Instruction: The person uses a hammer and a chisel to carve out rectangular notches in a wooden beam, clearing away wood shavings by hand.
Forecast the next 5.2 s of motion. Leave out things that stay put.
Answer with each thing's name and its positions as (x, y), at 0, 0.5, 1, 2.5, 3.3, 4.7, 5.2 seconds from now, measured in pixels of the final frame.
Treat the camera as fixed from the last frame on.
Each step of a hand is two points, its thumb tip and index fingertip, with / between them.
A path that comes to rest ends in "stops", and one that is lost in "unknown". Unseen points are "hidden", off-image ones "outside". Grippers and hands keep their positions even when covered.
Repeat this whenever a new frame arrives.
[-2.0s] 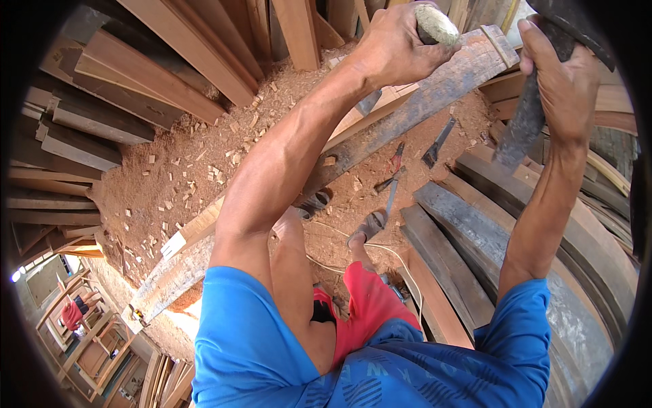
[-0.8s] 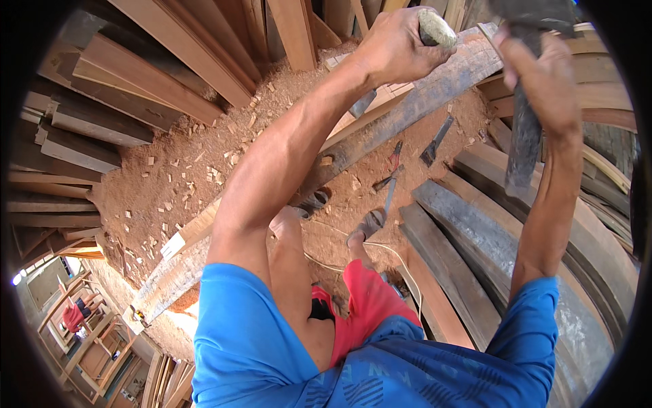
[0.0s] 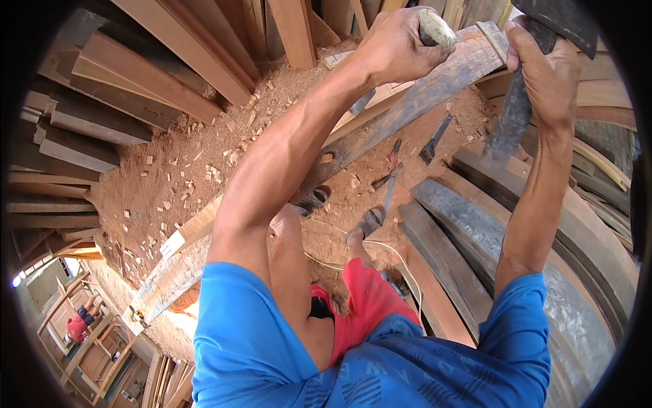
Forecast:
chisel with worn pale handle end: (399, 61) (380, 65) (381, 57) (368, 74) (370, 74) (372, 83) (358, 82)
dark block-headed hammer: (530, 69) (474, 58) (529, 85) (484, 69) (493, 83) (498, 96) (493, 83)
left hand: (448, 54)/(440, 40) (437, 56)/(427, 41) (433, 32)/(425, 29) (419, 62)/(408, 46) (417, 63)/(408, 49) (417, 71)/(409, 59) (407, 70)/(395, 59)
right hand: (508, 24)/(507, 32) (454, 45)/(472, 49) (522, 33)/(521, 34) (453, 36)/(465, 43) (459, 38)/(462, 38) (470, 51)/(477, 60) (458, 48)/(471, 53)

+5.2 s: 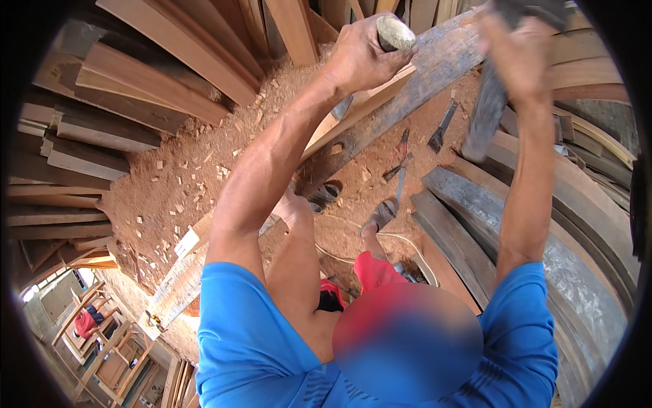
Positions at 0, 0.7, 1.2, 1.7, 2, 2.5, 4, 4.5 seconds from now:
chisel with worn pale handle end: (369, 67) (376, 69) (374, 70) (360, 61) (358, 68) (347, 68) (358, 73) (348, 74)
dark block-headed hammer: (501, 63) (511, 59) (479, 73) (494, 86) (519, 91) (493, 78) (476, 69) (471, 83)
left hand: (417, 54)/(405, 44) (420, 58)/(411, 43) (422, 56)/(411, 44) (407, 26)/(395, 24) (405, 39)/(396, 35) (389, 33)/(379, 29) (401, 51)/(394, 41) (391, 46)/(382, 41)
right hand: (464, 30)/(477, 35) (496, 5)/(496, 18) (459, 47)/(469, 43) (476, 46)/(477, 45) (519, 38)/(517, 35) (477, 30)/(475, 26) (437, 24)/(448, 24) (441, 41)/(443, 44)

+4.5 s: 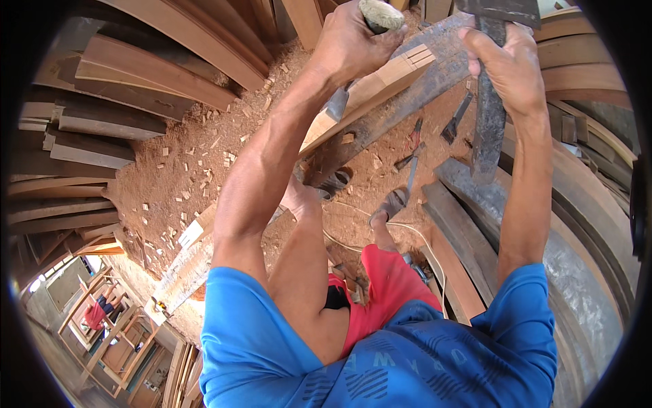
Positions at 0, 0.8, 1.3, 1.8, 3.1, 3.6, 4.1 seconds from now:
chisel with worn pale handle end: (358, 61) (357, 72) (365, 76) (361, 76) (264, 144) (287, 124) (277, 120)
dark block-headed hammer: (493, 76) (526, 78) (491, 78) (478, 79) (416, 177) (401, 175) (405, 162)
light curved wooden beam with slotted ends: (317, 131) (317, 131) (317, 131) (317, 131) (260, 169) (257, 172) (259, 166)
left hand: (405, 31)/(395, 26) (404, 55)/(391, 44) (410, 58)/(395, 49) (413, 58)/(401, 47) (316, 150)/(316, 135) (336, 127)/(336, 117) (324, 120)/(324, 109)
right hand: (461, 29)/(463, 32) (490, 21)/(493, 30) (456, 46)/(468, 40) (444, 58)/(455, 56) (401, 161)/(406, 166) (383, 164)/(388, 167) (385, 148)/(388, 150)

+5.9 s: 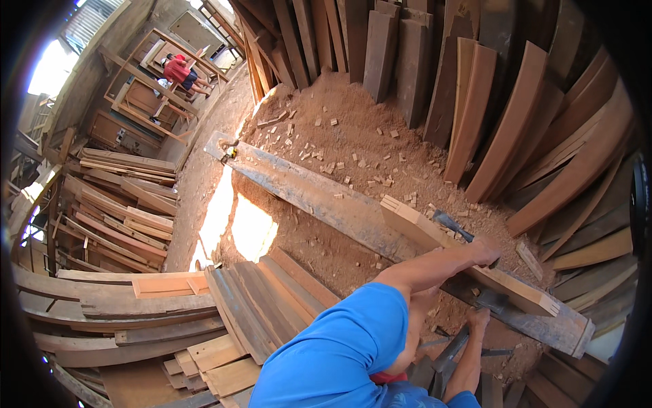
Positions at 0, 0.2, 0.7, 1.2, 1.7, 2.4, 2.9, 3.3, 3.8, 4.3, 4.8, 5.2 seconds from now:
chisel with worn pale handle end: (466, 236) (451, 211) (408, 224) (408, 221) (406, 223) (406, 224) (407, 226) (403, 224) (393, 221) (390, 214) (390, 211) (388, 201)
dark block-headed hammer: (471, 326) (470, 327) (473, 325) (471, 324) (472, 324) (472, 325) (474, 326) (469, 327) (464, 330) (430, 354) (418, 365) (424, 362)
left hand: (482, 263)/(486, 257) (480, 233)/(480, 229) (440, 232)/(441, 228) (439, 229)/(440, 226) (436, 232)/(437, 229) (437, 234)/(439, 230) (439, 234)/(439, 231) (433, 233)/(435, 230) (430, 228)/(431, 220) (430, 224)/(431, 217) (430, 224)/(431, 214) (423, 219)/(424, 210)
right hand: (471, 310)/(479, 310) (474, 309)/(479, 310) (475, 308)/(482, 308) (474, 310)/(480, 309) (474, 307)/(481, 307) (475, 308)/(482, 306) (477, 307)/(484, 306) (473, 308)/(480, 303) (471, 309)/(476, 311) (437, 332)/(433, 337) (425, 347)/(422, 350) (426, 351)/(426, 352)

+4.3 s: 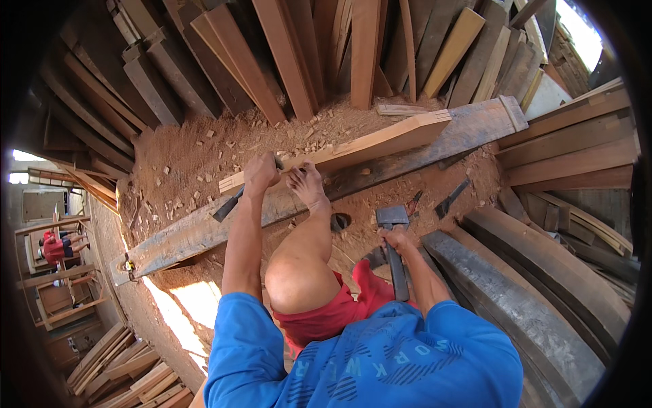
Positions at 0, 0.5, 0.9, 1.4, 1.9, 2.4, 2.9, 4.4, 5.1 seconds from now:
chisel with worn pale handle end: (240, 194) (238, 193) (231, 188) (374, 112) (385, 115) (386, 124) (387, 114) (380, 123) (384, 122)
dark block-headed hammer: (394, 248) (396, 264) (395, 258) (457, 184) (484, 165) (446, 128) (487, 131) (446, 141) (460, 136)
light curved wooden beam with slotted ends: (334, 157) (333, 160) (331, 157) (352, 147) stops
left hand: (274, 170)/(271, 164) (274, 169)/(269, 162) (268, 171)/(263, 165) (420, 97)/(400, 95) (424, 104)/(410, 103) (424, 122)/(416, 116) (424, 108)/(413, 104) (416, 119)/(407, 114) (419, 119)/(410, 114)
right hand: (378, 230)/(381, 236) (385, 248)/(385, 252) (384, 250)/(386, 251) (445, 179)/(449, 177) (483, 152)/(485, 148) (435, 127)/(445, 122) (488, 106)/(490, 106) (434, 127)/(437, 129) (448, 104)/(452, 103)

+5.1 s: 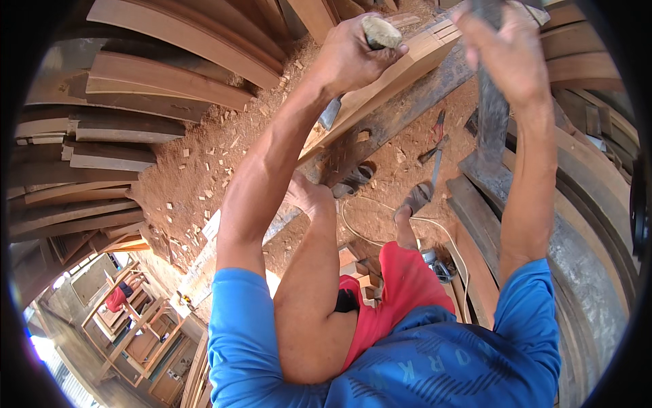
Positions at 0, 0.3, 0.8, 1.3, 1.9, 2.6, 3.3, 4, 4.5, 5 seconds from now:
chisel with worn pale handle end: (352, 75) (348, 80) (351, 78) (346, 87) (348, 93) (277, 106) (320, 86) (329, 92) (338, 91) (330, 95)
dark block-headed hammer: (492, 71) (454, 58) (490, 63) (438, 68) (442, 85) (452, 113) (477, 116) (457, 79) (451, 83) (442, 89)
left hand: (409, 51)/(391, 45) (405, 50)/(386, 43) (405, 55)/(389, 44) (407, 64)/(391, 51) (408, 70)/(399, 60) (347, 102)/(335, 82) (373, 43)/(358, 43) (376, 64)/(371, 44) (389, 65)/(385, 47) (375, 67)/(366, 59)
right hand: (454, 14)/(458, 11) (424, 41)/(437, 40) (472, 2)/(472, 7) (425, 56)/(442, 49) (422, 73)/(430, 65) (429, 86)/(431, 91) (464, 78)/(467, 76) (421, 47)/(425, 51) (431, 56)/(440, 65) (410, 68)/(415, 62)

